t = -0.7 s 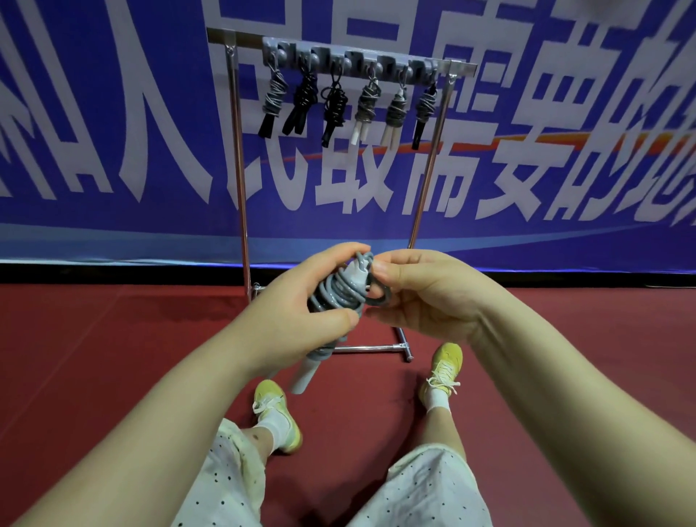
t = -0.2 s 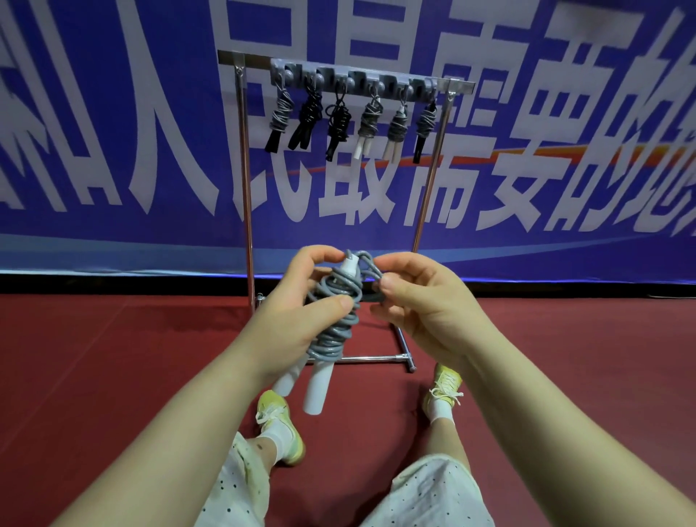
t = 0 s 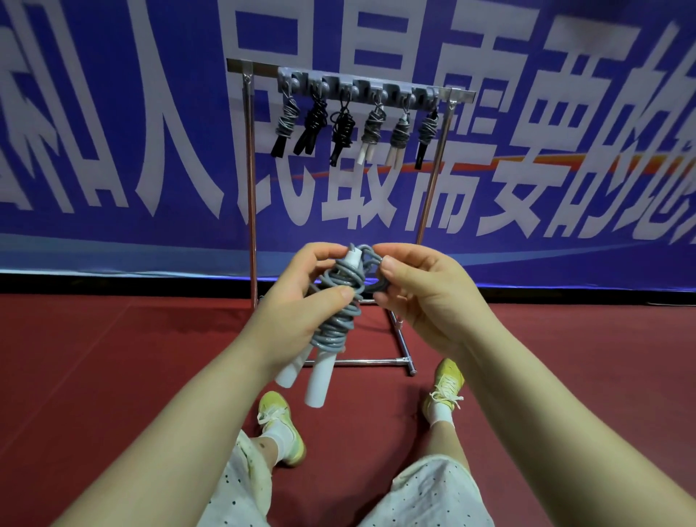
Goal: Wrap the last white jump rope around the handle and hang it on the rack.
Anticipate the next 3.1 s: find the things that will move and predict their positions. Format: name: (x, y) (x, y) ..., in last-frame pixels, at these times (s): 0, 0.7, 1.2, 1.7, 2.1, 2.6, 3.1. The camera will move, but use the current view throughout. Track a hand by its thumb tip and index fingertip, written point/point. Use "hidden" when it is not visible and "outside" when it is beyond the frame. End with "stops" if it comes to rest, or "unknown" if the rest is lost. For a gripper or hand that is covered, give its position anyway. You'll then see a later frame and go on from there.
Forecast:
gray jump rope with white handles: (335, 315) (335, 324) (366, 308) (408, 204) (414, 141) (398, 130) (398, 138)
left hand: (351, 294)/(357, 256) (378, 331)/(391, 292) (387, 287)/(394, 252) (419, 182)/(413, 174) (427, 127)/(420, 127) (409, 109)/(399, 110) (401, 129)/(398, 133)
right hand: (374, 265)/(367, 254) (395, 244)/(387, 286) (408, 218)/(402, 233) (434, 149)/(432, 148) (432, 107)/(429, 108) (406, 102)/(408, 95) (405, 118)/(409, 113)

